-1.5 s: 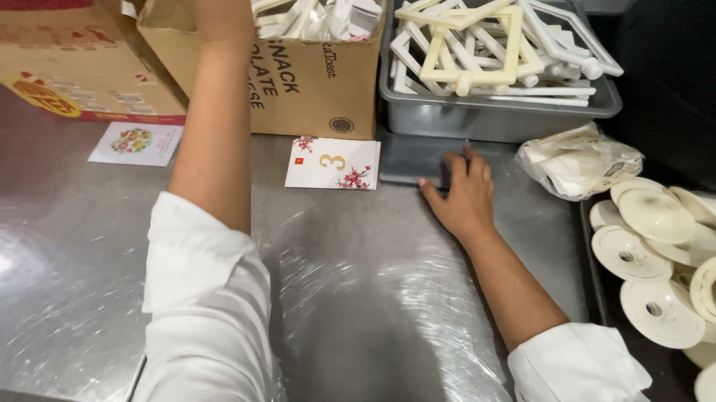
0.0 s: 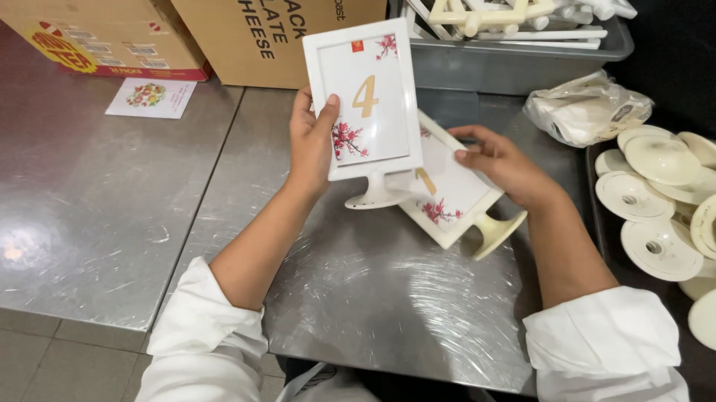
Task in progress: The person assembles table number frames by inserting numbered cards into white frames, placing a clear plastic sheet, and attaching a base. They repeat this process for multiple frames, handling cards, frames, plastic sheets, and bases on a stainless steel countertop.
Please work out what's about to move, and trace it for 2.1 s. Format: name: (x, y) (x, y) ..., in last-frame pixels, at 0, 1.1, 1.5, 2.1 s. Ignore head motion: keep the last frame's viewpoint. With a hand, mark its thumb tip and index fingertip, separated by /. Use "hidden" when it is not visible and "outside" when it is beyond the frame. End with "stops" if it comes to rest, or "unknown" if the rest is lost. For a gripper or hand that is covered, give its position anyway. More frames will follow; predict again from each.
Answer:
white sign frame with base: (362, 108) (431, 142) (435, 154) (424, 204)
number 4 card with blossoms: (364, 98) (472, 109) (491, 113) (492, 109)
cream sign stand with number 1 card: (445, 186) (426, 242) stops
left hand: (331, 98)/(329, 87) (397, 161)/(399, 126) (392, 149)/(397, 138) (382, 139)/(399, 146)
right hand: (454, 158)/(446, 132) (481, 107)/(488, 93) (526, 94)/(528, 94) (537, 81)/(529, 78)

